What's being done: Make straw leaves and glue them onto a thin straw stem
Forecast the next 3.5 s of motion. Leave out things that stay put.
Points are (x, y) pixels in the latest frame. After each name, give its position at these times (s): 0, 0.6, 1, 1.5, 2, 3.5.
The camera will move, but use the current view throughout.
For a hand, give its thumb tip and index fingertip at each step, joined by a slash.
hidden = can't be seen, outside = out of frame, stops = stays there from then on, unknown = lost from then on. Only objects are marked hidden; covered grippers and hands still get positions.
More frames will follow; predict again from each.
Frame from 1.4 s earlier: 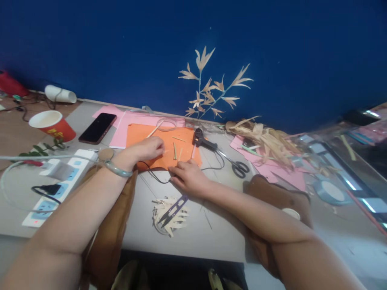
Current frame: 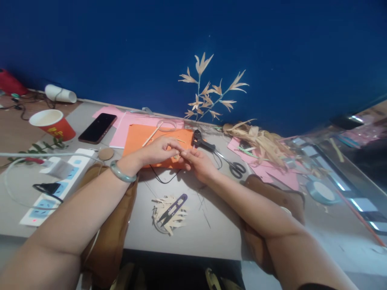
left hand: (179, 152)/(183, 154) (160, 162)/(162, 161) (158, 166)/(162, 162) (176, 157)/(173, 150) (162, 149)/(164, 150) (182, 158)/(188, 148)
right hand: (181, 152)/(181, 159) (191, 146)/(194, 152) (212, 130)/(212, 140) (194, 130)/(199, 139) (214, 108)/(216, 123) (181, 118)/(190, 128)

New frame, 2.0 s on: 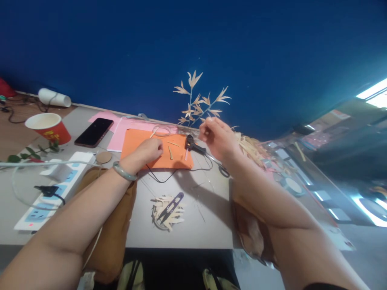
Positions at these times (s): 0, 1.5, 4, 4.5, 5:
left hand: (159, 152)/(161, 152) (180, 158)/(185, 149) (164, 174)/(168, 175) (164, 169)/(167, 164) (160, 162)/(162, 160)
right hand: (207, 115)/(208, 128) (180, 123)/(187, 132) unknown

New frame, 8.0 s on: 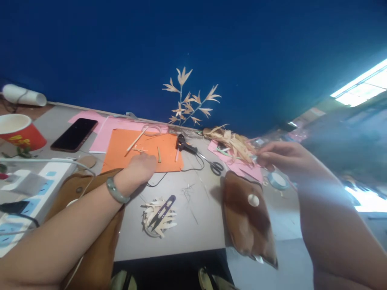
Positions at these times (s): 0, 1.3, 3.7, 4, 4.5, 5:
left hand: (147, 165)/(149, 165) (159, 162)/(167, 159) (162, 144)/(166, 138) (161, 149)/(166, 141) (161, 150)/(166, 144) (163, 151)/(167, 145)
right hand: (259, 154)/(260, 156) (198, 130)/(201, 133) (237, 158)/(235, 150) (199, 144)/(194, 142) (193, 139)/(194, 143) (189, 145)/(191, 146)

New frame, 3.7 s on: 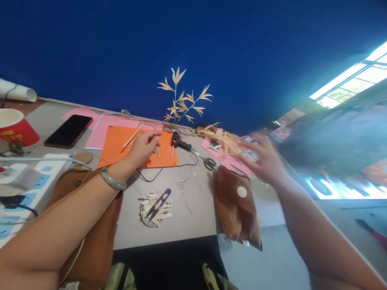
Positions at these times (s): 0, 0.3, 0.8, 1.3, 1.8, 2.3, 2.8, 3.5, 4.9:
small straw leaf piece: hidden hidden hidden hidden hidden (174, 147) (167, 145) (171, 153) (168, 153)
left hand: (158, 140)/(162, 135) (158, 144)/(162, 138) (158, 146)/(162, 140) (159, 147)/(163, 141) (162, 149)/(165, 145) (164, 153)/(166, 145) (168, 145)/(164, 138) (174, 155)/(170, 162) (170, 153)/(166, 155)
right hand: (227, 153)/(226, 146) (193, 141)/(189, 139) (188, 137)/(189, 140) (184, 141)/(186, 142) (201, 145)/(202, 148) (175, 148)/(174, 146) (166, 145)/(170, 148) (196, 113)/(196, 117) (169, 148)/(172, 151)

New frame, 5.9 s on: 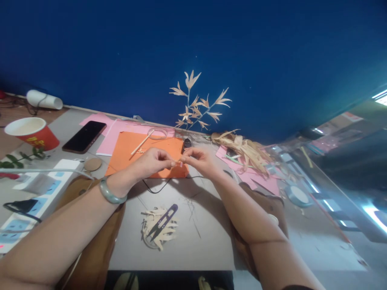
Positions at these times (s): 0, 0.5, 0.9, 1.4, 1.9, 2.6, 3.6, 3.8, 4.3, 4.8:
left hand: (178, 163)/(174, 167) (175, 164)/(171, 163) (176, 162)/(173, 166) (176, 161)/(171, 170) (174, 152)/(162, 166) (176, 161)/(173, 165) (178, 157)/(176, 160) (178, 160)/(176, 161) (179, 164)/(174, 167) (180, 167)/(174, 167)
right hand: (179, 158)/(183, 162) (181, 154)/(182, 152) (176, 163)/(179, 167) (178, 164)/(185, 166) (180, 161)/(183, 167) (179, 163)/(185, 166) (178, 162)/(174, 164) (177, 161)/(177, 163) (177, 162)/(179, 166) (176, 163)/(179, 166)

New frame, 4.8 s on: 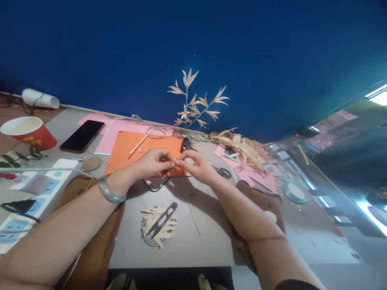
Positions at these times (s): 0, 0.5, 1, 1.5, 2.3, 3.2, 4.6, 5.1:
small straw leaf piece: (175, 164) (176, 164) (177, 159) (178, 160) (178, 160) (177, 157) (179, 156) (180, 151)
left hand: (179, 165)/(173, 166) (178, 165)/(175, 167) (180, 156)/(174, 160) (182, 163)/(177, 167) (181, 157)/(174, 161) (183, 157)/(176, 161) (179, 152)/(176, 157) (177, 150)/(177, 152)
right hand: (175, 161)/(179, 164) (176, 160)/(179, 162) (178, 158)/(178, 159) (179, 157)/(178, 155) (178, 158)/(180, 160) (180, 157)/(179, 161) (178, 155)/(179, 156) (178, 151)/(179, 152)

